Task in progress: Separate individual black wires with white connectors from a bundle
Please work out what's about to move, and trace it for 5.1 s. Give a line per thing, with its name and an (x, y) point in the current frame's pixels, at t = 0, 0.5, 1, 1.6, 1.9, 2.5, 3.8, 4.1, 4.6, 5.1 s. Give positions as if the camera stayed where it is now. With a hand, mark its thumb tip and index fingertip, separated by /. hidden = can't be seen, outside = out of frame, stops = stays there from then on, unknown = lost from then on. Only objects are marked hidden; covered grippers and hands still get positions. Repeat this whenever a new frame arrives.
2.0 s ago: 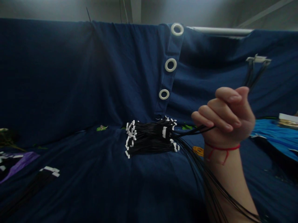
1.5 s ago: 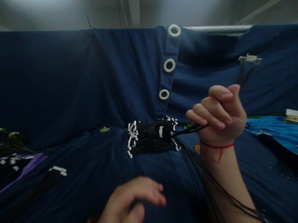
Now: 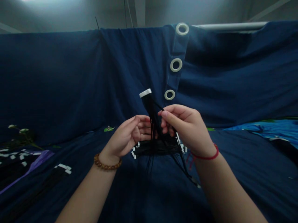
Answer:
black wire harness with wide white connector: (155, 122) (167, 117) (164, 117) (154, 112) (156, 113) (157, 132) (162, 130) (160, 128) (152, 130) (120, 116)
left hand: (142, 117)/(152, 121) (171, 157)/(166, 144) (174, 148)/(171, 146) (148, 124)/(147, 127) (142, 122)/(139, 119) (149, 138)/(151, 132) (135, 113)/(148, 134) (147, 132)/(153, 132) (155, 128)/(155, 132) (119, 108)/(124, 109)
right hand: (162, 113)/(158, 117) (176, 103)/(172, 106) (175, 102)/(171, 106) (175, 108)/(172, 111) (178, 107)/(174, 111) (158, 121)/(158, 124) (157, 123)/(163, 123) (157, 120)/(159, 117) (151, 124)/(153, 122) (153, 129)/(151, 133)

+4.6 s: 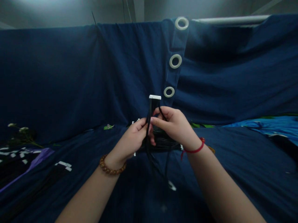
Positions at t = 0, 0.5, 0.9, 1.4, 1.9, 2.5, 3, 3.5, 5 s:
black wire harness with wide white connector: (150, 127) (118, 112) (121, 108) (134, 119) (133, 131) (146, 141) (102, 115) (101, 117) (151, 147)
left hand: (154, 124)/(153, 129) (117, 104)/(122, 106) (112, 106)/(117, 104) (141, 117)/(139, 121) (145, 124)/(141, 126) (156, 136)/(157, 136) (108, 101)/(105, 110) (101, 104)/(99, 108) (159, 130)/(158, 138)
right hand: (150, 120)/(151, 119) (152, 125)/(150, 130) (161, 117)/(159, 125) (140, 140)/(138, 135) (149, 126)/(148, 127) (148, 125)/(153, 132) (153, 121)/(150, 120) (165, 123)/(160, 120) (154, 115)/(155, 113)

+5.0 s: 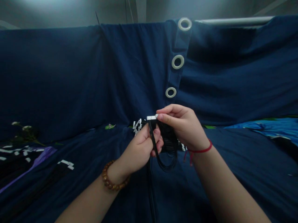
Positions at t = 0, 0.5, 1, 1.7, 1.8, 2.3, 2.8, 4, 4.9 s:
black wire harness with wide white connector: (155, 147) (157, 185) (156, 182) (154, 193) (155, 194) (152, 194) (152, 196) (150, 193) (147, 191)
right hand: (157, 116)/(158, 114) (153, 157)/(152, 158) (153, 159)/(152, 160) (152, 163)/(152, 165) (151, 164)/(152, 166) (152, 166)/(151, 171) (151, 174)/(153, 184) (150, 169)/(150, 177) (151, 169)/(152, 180)

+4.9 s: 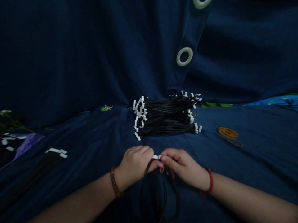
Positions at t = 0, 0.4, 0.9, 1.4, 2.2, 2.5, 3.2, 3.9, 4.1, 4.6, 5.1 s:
black wire harness with wide white connector: (156, 185) (157, 188) (166, 185) (163, 184) (158, 182) (156, 182) (157, 182) (158, 183) (159, 182) (161, 183) (161, 182)
left hand: (164, 165)/(150, 163) (166, 171)/(151, 167) (159, 170)/(151, 163) (157, 149)/(155, 168) (160, 152)/(155, 163) (160, 152)/(157, 162) (160, 149)/(159, 163) (163, 156)/(158, 165) (163, 158)/(160, 168) (161, 163)/(161, 167) (159, 153)/(160, 162)
right hand: (159, 159)/(161, 169) (157, 163)/(156, 171) (161, 160)/(165, 162) (160, 161)/(164, 163) (158, 162)/(160, 167) (158, 176)/(155, 159) (159, 167)/(164, 163) (158, 168)/(162, 166) (155, 160)/(164, 163) (158, 162)/(165, 163) (160, 158)/(167, 158)

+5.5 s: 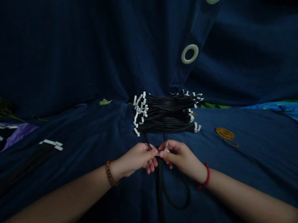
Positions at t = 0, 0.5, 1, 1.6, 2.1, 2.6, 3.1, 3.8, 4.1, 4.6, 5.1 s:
black wire harness with wide white connector: (160, 177) (157, 173) (159, 172) (163, 171) (166, 170) (165, 171) (158, 171) (153, 175) (154, 172) (148, 178) (161, 168)
left hand: (160, 150)/(158, 155) (159, 150)/(158, 157) (161, 151)/(159, 155) (162, 151)/(158, 149) (164, 182)/(155, 189) unknown
right hand: (158, 155)/(163, 154) (162, 149)/(161, 151) (157, 153)/(160, 164) (161, 146)/(160, 159) (164, 145)/(163, 150) (162, 145)/(164, 154) (149, 155)/(155, 168) (149, 156)/(153, 170) (150, 153)/(153, 167) (144, 164)/(151, 173) (156, 144)/(158, 154)

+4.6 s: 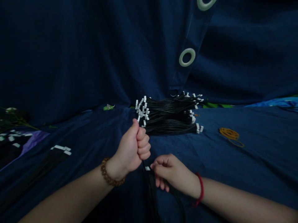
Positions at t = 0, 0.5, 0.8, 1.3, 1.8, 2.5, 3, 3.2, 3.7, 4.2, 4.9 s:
black wire harness with wide white connector: (151, 180) (164, 170) (163, 174) (162, 173) (161, 171) (162, 169) (161, 168) (159, 165) (160, 163) (162, 161) (160, 165)
left hand: (136, 119)/(135, 140) (162, 150)/(160, 153) (162, 153)/(160, 156) (162, 154)/(158, 156) (162, 156)/(163, 154) (159, 157)/(160, 157) (160, 158)/(163, 149) (158, 153)/(162, 144) (157, 151)/(159, 141) (155, 150)/(158, 138) (158, 146)/(160, 142)
right hand: (147, 166)/(154, 175) (159, 146)/(161, 156) (158, 150)/(164, 150) (161, 150)/(168, 153) (160, 155)/(162, 152) (164, 153)/(162, 154) (163, 155)/(160, 150) (182, 165)/(176, 162) (167, 173)/(170, 182) (167, 166)/(169, 173) (163, 168)/(165, 178)

